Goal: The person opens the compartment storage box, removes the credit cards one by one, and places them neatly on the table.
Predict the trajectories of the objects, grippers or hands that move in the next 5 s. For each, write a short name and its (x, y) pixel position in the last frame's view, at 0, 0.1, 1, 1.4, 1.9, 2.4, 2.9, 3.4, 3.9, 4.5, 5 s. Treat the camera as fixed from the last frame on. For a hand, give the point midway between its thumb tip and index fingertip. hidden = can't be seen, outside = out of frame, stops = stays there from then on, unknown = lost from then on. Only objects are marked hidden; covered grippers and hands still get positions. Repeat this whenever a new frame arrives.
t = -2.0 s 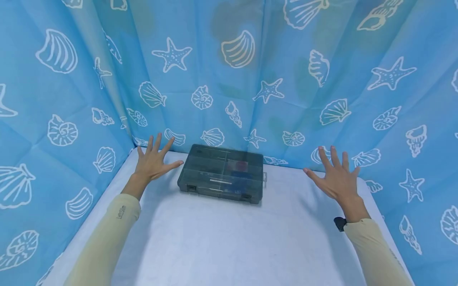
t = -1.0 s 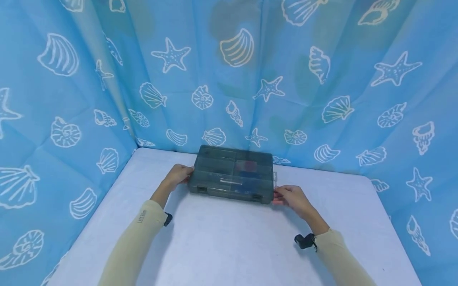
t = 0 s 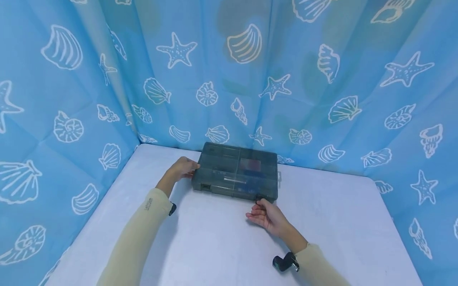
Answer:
translucent gray compartment storage box: (237, 172) (237, 172) (237, 173) (237, 173) (236, 173) (233, 179) (233, 189) (235, 183) (236, 173) stops
left hand: (202, 164) (202, 164) (203, 164) (203, 165) (203, 161) (200, 169) (195, 175) (195, 143) (204, 127) (202, 144) (196, 179)
right hand: (257, 202) (253, 204) (208, 184) (208, 192) (271, 174) (279, 190) (280, 198) (296, 157) (294, 139) (284, 148) (264, 166)

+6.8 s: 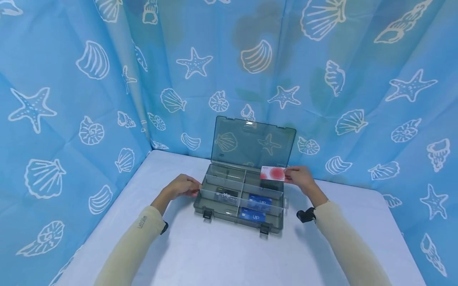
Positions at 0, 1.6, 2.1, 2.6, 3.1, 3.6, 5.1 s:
white card with red circle: (273, 173) hidden (296, 191) stops
blue VIP card: (260, 202) (260, 202) (260, 202) (260, 202) (260, 202) (252, 201) (254, 192)

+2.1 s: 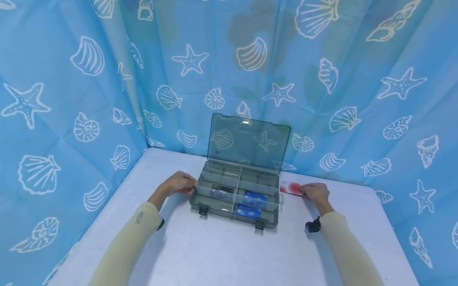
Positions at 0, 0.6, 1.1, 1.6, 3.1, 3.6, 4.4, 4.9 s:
blue VIP card: (255, 199) (255, 199) (255, 199) (248, 198) (250, 189) (283, 187) (294, 202) (291, 203)
right hand: (303, 186) (305, 174) (266, 187) (260, 189) (264, 184) (297, 180) (308, 196) (305, 197)

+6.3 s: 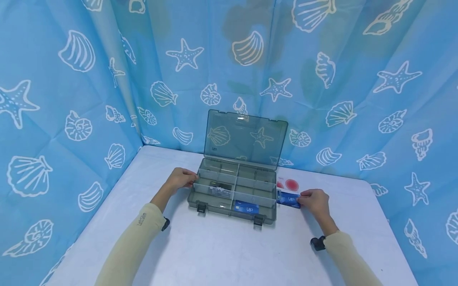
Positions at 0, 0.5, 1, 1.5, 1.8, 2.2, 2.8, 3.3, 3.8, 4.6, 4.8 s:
right hand: (300, 195) (303, 187) (297, 183) (297, 182) (295, 194) (296, 197) (298, 196) (298, 196) (297, 196) (298, 195) (297, 190)

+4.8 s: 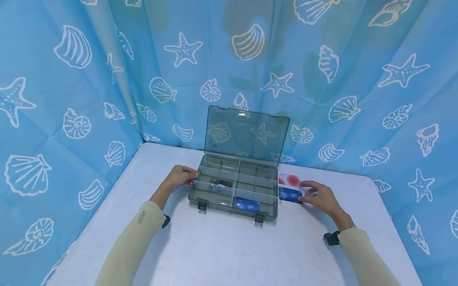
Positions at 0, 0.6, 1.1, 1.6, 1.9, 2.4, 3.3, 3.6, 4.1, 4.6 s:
blue VIP card: (248, 204) (248, 204) (245, 204) (244, 202) (248, 200) (296, 203) (294, 212) stops
right hand: (299, 187) (261, 199) (258, 200) (254, 197) (261, 195) (308, 196) (307, 206) (306, 205) stops

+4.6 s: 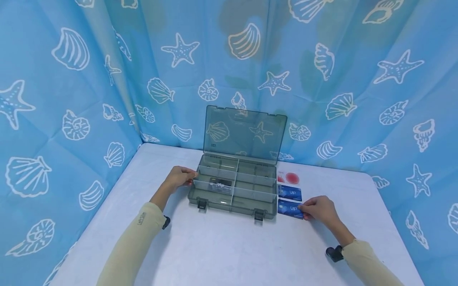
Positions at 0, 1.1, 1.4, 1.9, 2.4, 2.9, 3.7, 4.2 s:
black VIP card: (220, 184) (220, 184) (220, 184) (220, 184) (220, 188) (211, 187) (210, 181) (210, 182)
right hand: (303, 205) (288, 184) (247, 169) (214, 173) (216, 182) (213, 175) (220, 170) (220, 169)

